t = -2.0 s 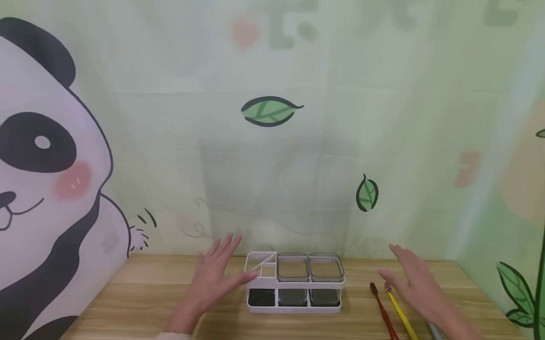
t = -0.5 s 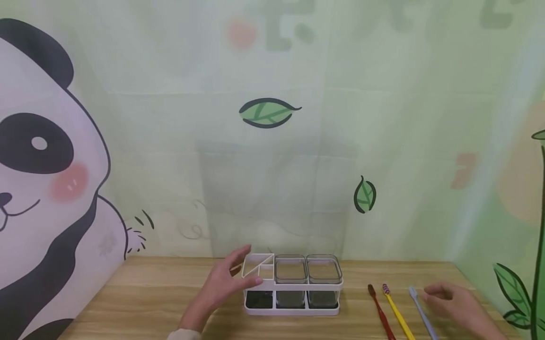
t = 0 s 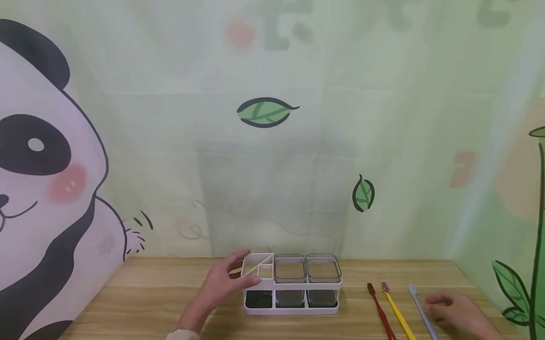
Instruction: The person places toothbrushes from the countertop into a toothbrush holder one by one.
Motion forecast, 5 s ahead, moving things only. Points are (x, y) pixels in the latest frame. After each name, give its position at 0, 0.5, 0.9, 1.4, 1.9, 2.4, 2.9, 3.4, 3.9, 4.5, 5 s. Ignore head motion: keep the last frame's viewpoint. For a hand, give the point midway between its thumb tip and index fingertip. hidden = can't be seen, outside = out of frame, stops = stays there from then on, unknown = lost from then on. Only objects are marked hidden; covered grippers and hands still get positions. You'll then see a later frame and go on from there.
light blue toothbrush: (423, 315) (423, 315) (423, 315) (422, 315) (421, 313) (423, 313) (423, 307) (414, 289) (396, 268) (367, 250) (336, 238)
right hand: (410, 295) (406, 298) (406, 300) (407, 302) (407, 303) (407, 300) (405, 288) (396, 266) (382, 248) (358, 232) (331, 224)

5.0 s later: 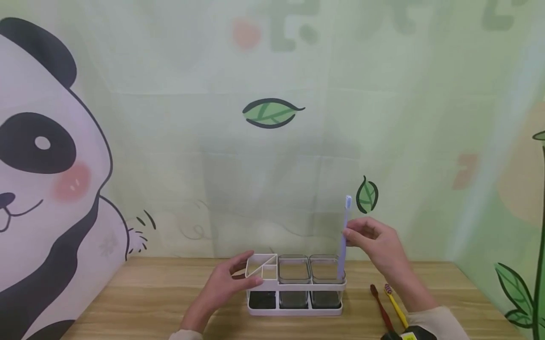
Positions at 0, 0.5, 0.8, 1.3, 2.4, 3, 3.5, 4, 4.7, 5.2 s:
light blue toothbrush: (344, 238) (322, 233) (310, 231) (291, 229) (271, 248) (270, 256) (269, 262) (269, 265) stops
right hand: (335, 225) (316, 221) (305, 219) (287, 219) (267, 236) (265, 243) (264, 247) stops

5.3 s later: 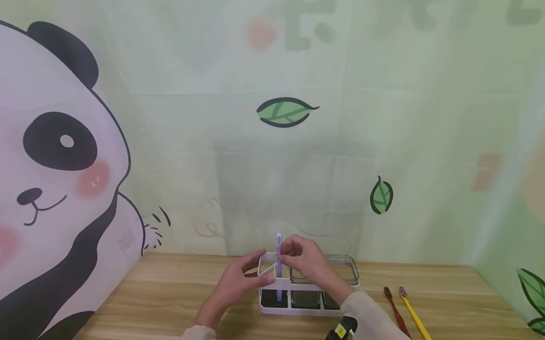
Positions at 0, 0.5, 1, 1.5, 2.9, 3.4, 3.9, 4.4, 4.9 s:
right hand: (275, 248) (274, 248) (274, 247) (290, 242) (363, 249) (381, 251) (388, 262) (392, 274) (395, 286)

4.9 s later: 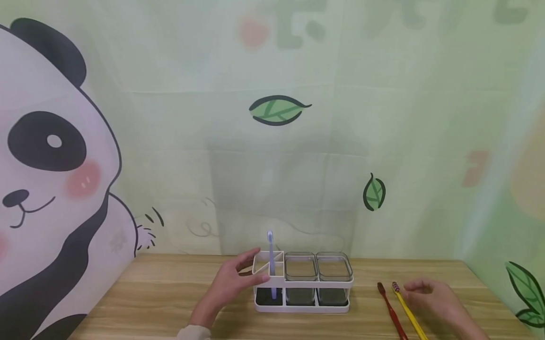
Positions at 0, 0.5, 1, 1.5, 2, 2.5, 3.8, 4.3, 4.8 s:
yellow toothbrush: (410, 314) (410, 314) (409, 314) (409, 314) (412, 310) (413, 300) (368, 266) (339, 250) (317, 241)
right hand: (388, 281) (389, 290) (389, 292) (389, 292) (389, 285) (389, 271) (354, 240) (331, 228) (312, 221)

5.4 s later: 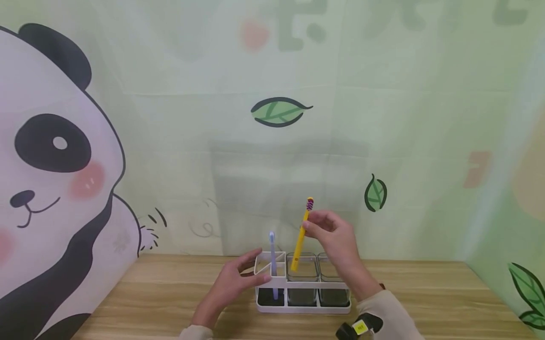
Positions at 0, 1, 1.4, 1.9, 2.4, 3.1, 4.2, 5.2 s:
yellow toothbrush: (301, 235) (286, 240) (284, 247) (283, 257) (283, 262) (283, 266) stops
right hand: (299, 217) (283, 222) (280, 229) (279, 238) (279, 242) (279, 246) (279, 247) (298, 236)

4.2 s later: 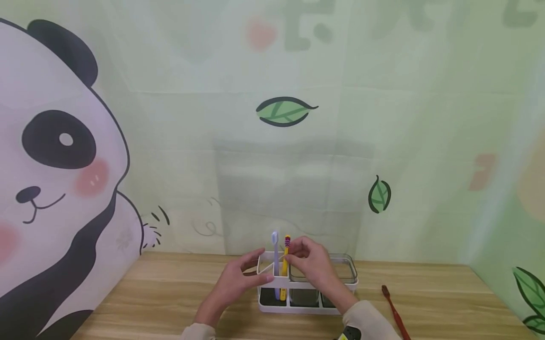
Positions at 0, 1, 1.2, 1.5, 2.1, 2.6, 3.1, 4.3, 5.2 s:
red toothbrush: (396, 314) (396, 314) (396, 314) (396, 314) (396, 314) (396, 314) (396, 314) (396, 314) (412, 319)
right hand: (282, 247) (301, 236) (310, 236) (324, 239) (348, 246) (364, 249) (374, 259) (378, 288) (379, 292)

